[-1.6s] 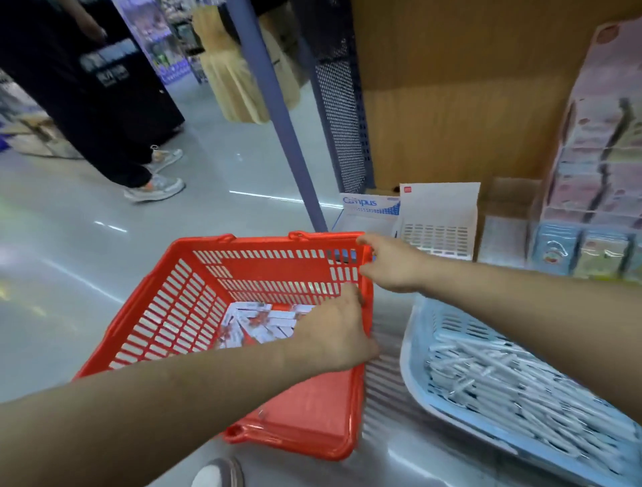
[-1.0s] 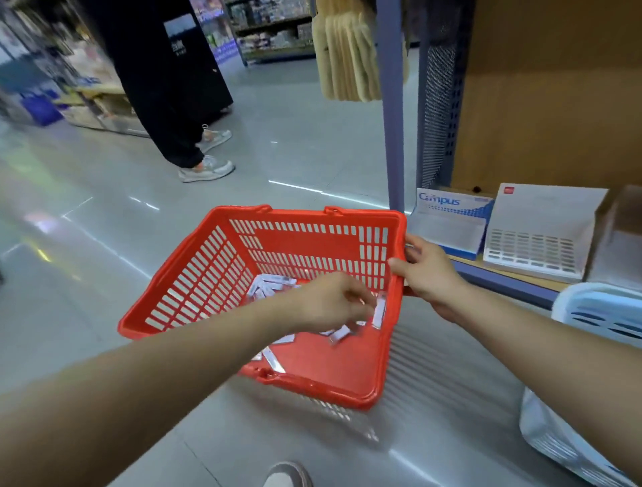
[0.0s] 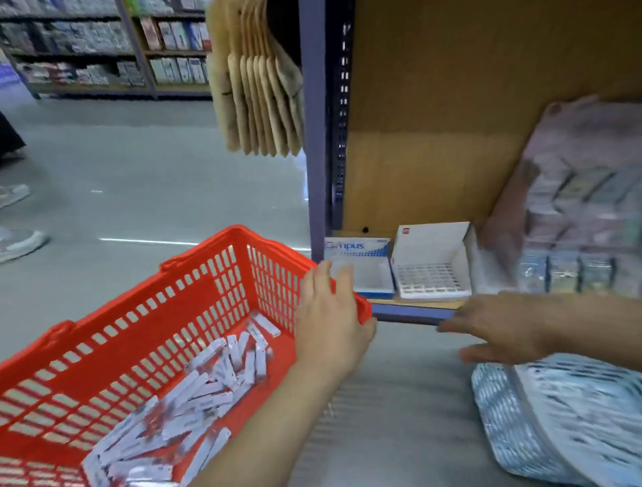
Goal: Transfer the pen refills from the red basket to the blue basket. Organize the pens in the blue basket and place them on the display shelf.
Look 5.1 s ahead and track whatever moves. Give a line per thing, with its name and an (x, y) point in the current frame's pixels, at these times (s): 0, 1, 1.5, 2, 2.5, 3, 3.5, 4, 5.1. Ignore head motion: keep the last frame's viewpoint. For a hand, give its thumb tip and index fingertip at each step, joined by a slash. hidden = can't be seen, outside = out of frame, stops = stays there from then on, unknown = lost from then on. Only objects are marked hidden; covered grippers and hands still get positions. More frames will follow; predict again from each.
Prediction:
red shopping basket: (186, 377) (501, 361) stops
light blue basket of pens: (567, 422) (619, 435) outside outside outside stops
bunch of white pens: hidden hidden hidden hidden hidden hidden (628, 379) outside (562, 340)
left hand: (370, 312)/(354, 269) (502, 327)/(495, 317) (543, 361)/(521, 360) (520, 324)/(530, 305) (569, 435)/(547, 399) (551, 432)/(546, 420) (616, 404)/(616, 397) (635, 377)/outside (587, 327)/(593, 327)
right hand: (457, 359)/(437, 330) (543, 300)/(531, 282) (557, 315)/(535, 305) (550, 315)/(535, 301) (603, 419)/(575, 389) (606, 453)/(577, 417) outside outside (604, 330)/(589, 334)

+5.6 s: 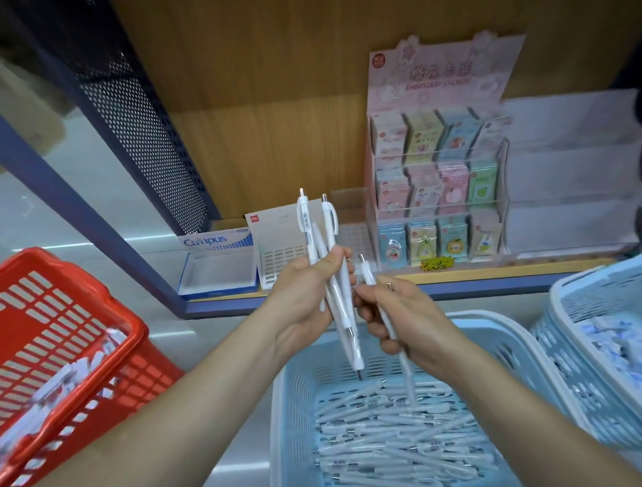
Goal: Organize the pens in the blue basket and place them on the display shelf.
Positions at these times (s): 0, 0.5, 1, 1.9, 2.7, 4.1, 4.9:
bunch of white pens: (336, 281) (332, 279) (353, 287) (392, 269) (454, 191) (408, 251) (403, 255)
clear perforated pen holder: (355, 233) (355, 233) (355, 233) (355, 233) (355, 233) (356, 269) (355, 255)
white click pen: hidden hidden hidden hidden (423, 182) (360, 260) (353, 206)
left hand: (343, 247)/(354, 254) (338, 242)/(355, 250) (342, 236)/(355, 253) (371, 277)/(379, 264) (418, 192)/(422, 197) (353, 276)/(348, 272) (363, 199)/(361, 200)
right hand: (352, 287)/(357, 300) (367, 281)/(375, 298) (350, 277)/(345, 266) (357, 247)/(365, 257) (433, 177)/(438, 187) (391, 238)/(399, 242) (386, 239)/(396, 247)

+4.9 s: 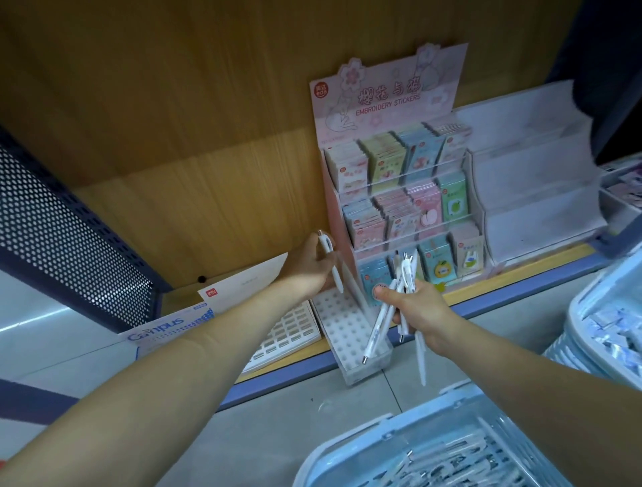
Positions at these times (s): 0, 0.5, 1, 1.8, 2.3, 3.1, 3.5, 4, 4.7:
bunch of white pens: (398, 303) (409, 301) (402, 307) (392, 304) (401, 288) (394, 288) (408, 289) (412, 291) (407, 308)
white click pen: (331, 261) (338, 271) (338, 273) (331, 297) stops
white click pen: hidden hidden hidden hidden hidden (367, 290) (345, 269) (328, 278) (324, 301)
left hand: (339, 249)/(337, 249) (337, 260)/(338, 256) (335, 262)/(338, 259) (327, 279)/(338, 279) (330, 284)/(340, 281) (350, 239)/(346, 238) (316, 245)/(326, 242) (334, 258)/(335, 240) (326, 288)/(328, 290)
right hand: (376, 287)/(388, 295) (383, 287)/(397, 297) (375, 293)/(385, 300) (372, 296)/(381, 297) (378, 275)/(383, 282) (362, 271)/(360, 285) (376, 277)/(375, 283) (381, 276)/(381, 281) (377, 294)/(383, 296)

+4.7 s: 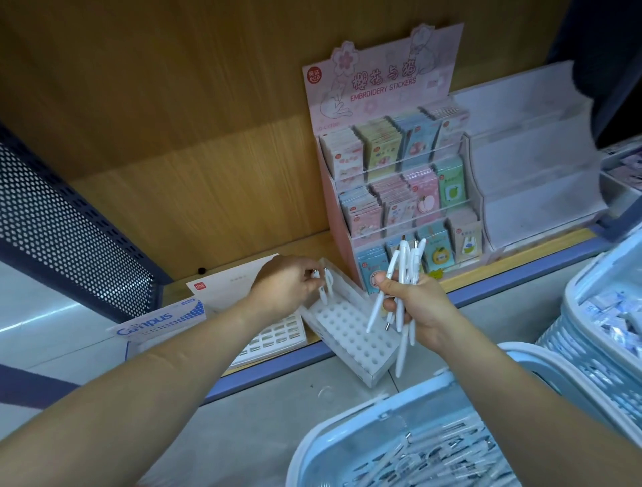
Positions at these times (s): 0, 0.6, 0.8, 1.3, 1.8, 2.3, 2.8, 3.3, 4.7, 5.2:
bunch of white pens: (403, 293) (397, 296) (396, 295) (384, 286) (399, 298) (394, 302) (397, 301) (393, 300) (399, 278) (395, 301)
white click pen: hidden hidden hidden (355, 289) (308, 287) (313, 292) (312, 290) (315, 292) (312, 284) (312, 284)
white click pen: hidden hidden hidden hidden hidden hidden hidden hidden (343, 244) (296, 285)
left hand: (323, 276)/(325, 278) (323, 273)/(322, 278) (324, 266)/(321, 271) (365, 251)/(354, 254) (311, 271)/(312, 267) (311, 279)/(315, 277) (301, 274)/(320, 269) (316, 268)/(321, 272) (311, 249)/(305, 246) (302, 279)/(297, 279)
right hand: (373, 280)/(380, 282) (367, 291)/(374, 288) (367, 290)/(378, 284) (348, 291)/(357, 283) (380, 284)/(371, 281) (372, 282)/(367, 288) (363, 289)/(371, 287) (361, 293)/(361, 295) (375, 241)/(370, 249) (373, 273)/(365, 276)

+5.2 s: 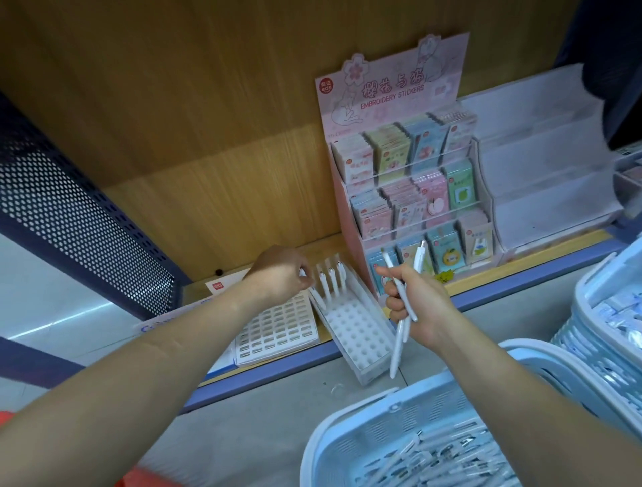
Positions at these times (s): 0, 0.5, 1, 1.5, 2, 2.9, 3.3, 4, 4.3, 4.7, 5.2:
bunch of white pens: (405, 299) (403, 304) (399, 308) (396, 308) (395, 307) (399, 309) (398, 303) (415, 292) (415, 300) (405, 297) (403, 299)
white click pen: (309, 284) (315, 285) (320, 281) (321, 284) stops
white click pen: hidden hidden hidden hidden hidden hidden hidden (330, 261) (339, 273) (344, 274) (347, 281)
left hand: (315, 278)/(310, 279) (317, 274)/(315, 281) (318, 271)/(317, 277) (316, 278)/(318, 279) (322, 273)/(314, 274) (322, 268)/(322, 270) (327, 261)/(327, 264) (329, 246)/(321, 240) (344, 262)/(340, 260) (348, 259)/(343, 260) (343, 260)/(341, 270)
right hand: (383, 272)/(375, 276) (385, 279)/(382, 283) (376, 285)/(374, 278) (370, 289)/(369, 279) (370, 289)/(369, 280) (366, 294)/(368, 289) (363, 293)/(369, 284) (401, 282)/(398, 267) (403, 286)/(399, 269) (393, 292)/(383, 276) (388, 280)/(387, 271)

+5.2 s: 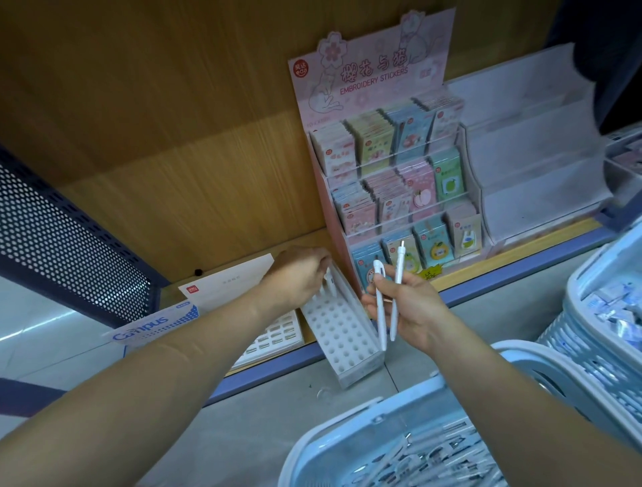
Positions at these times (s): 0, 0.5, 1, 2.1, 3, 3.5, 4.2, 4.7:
white click pen: hidden hidden (367, 305) (319, 287) stops
white click pen: hidden hidden hidden (378, 300) (359, 304) (311, 273) (310, 289) (309, 294)
left hand: (325, 259)/(323, 269) (334, 261)/(329, 266) (351, 259)/(343, 258) (319, 273)/(322, 272) (338, 254)/(339, 253) (306, 247)/(309, 249) (304, 268)/(310, 267) (305, 282)/(310, 282)
right hand: (372, 279)/(371, 269) (364, 284)/(360, 278) (355, 273)/(345, 276) (364, 275)/(361, 273) (349, 288)/(359, 278) (359, 284)/(359, 278) (361, 312)/(356, 297) (365, 308)/(363, 300)

